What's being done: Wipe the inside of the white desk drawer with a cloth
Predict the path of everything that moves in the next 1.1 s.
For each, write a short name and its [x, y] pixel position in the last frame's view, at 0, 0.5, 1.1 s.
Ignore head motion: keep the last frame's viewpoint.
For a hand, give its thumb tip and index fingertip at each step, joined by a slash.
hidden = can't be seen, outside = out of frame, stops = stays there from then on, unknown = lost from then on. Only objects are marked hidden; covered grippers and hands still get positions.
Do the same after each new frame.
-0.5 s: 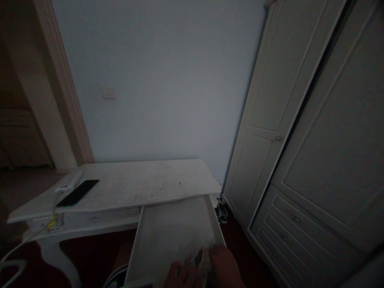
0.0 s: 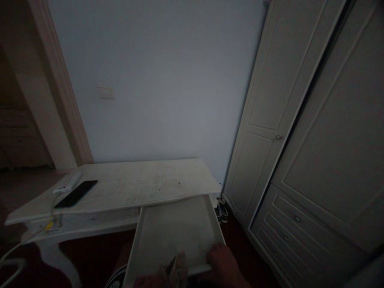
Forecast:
white desk drawer: [176, 235] [175, 225] [175, 218]
beige patterned cloth: hidden [170, 250] [163, 237]
right hand: [199, 283]/[209, 265] [197, 251]/[208, 242] [191, 232]/[201, 226]

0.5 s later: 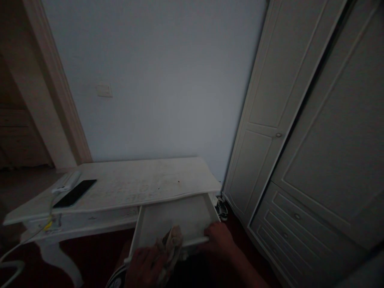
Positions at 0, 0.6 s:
beige patterned cloth: [170, 248] [163, 236]
left hand: [159, 267]/[167, 257] [155, 250]/[158, 241]
right hand: [197, 249]/[208, 240] [191, 230]/[201, 224]

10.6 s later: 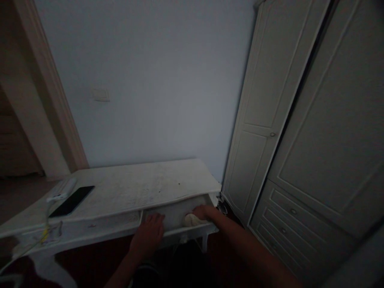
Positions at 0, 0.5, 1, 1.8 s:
white desk drawer: [177, 219] [183, 214] [173, 216] [178, 221]
beige patterned cloth: [192, 220] [158, 228] [180, 222] [231, 235]
left hand: [158, 227]/[165, 219] [161, 225]/[160, 211] [167, 233]/[165, 230] [167, 237]/[162, 233]
right hand: [186, 220]/[188, 217] [152, 234]/[148, 231] [179, 222]/[179, 222] [233, 230]/[236, 223]

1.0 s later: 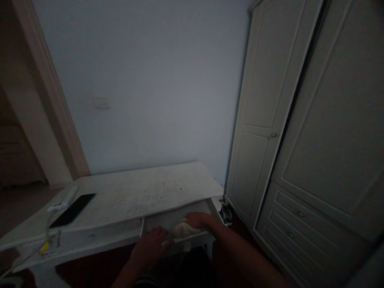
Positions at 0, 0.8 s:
beige patterned cloth: [183, 229] [236, 242]
right hand: [182, 229]/[182, 229] [238, 237]/[241, 229]

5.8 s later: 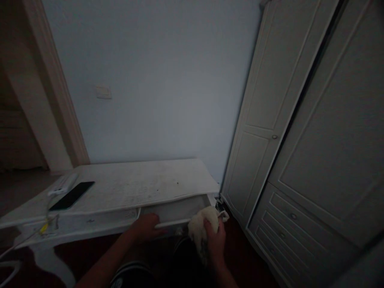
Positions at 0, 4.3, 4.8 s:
beige patterned cloth: [203, 226] [178, 247] [164, 236]
left hand: [164, 229]/[157, 227] [164, 215]/[158, 227] unknown
right hand: [207, 219]/[211, 215] [169, 249]/[172, 240] [166, 234]/[171, 224]

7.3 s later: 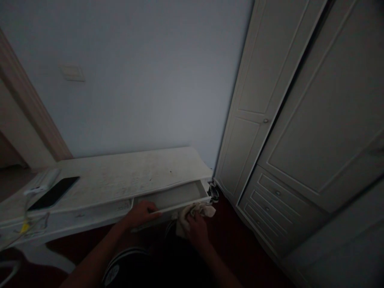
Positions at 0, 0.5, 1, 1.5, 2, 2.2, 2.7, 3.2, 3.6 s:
white desk drawer: [171, 201] [175, 199] [179, 198] [166, 201] [174, 197] [176, 196] [168, 198] [174, 194] [171, 201]
beige patterned cloth: [192, 217] [194, 207] [155, 223] [180, 218] [154, 226] [160, 225] [183, 218] [164, 225] [144, 225]
right hand: [187, 228]/[184, 218] [186, 214]/[188, 207] [143, 226]/[145, 207] [177, 211]/[177, 201] [148, 229]/[144, 203] [158, 225]/[151, 204] [179, 214]/[174, 201] [149, 217]/[146, 205] [178, 214]/[186, 208]

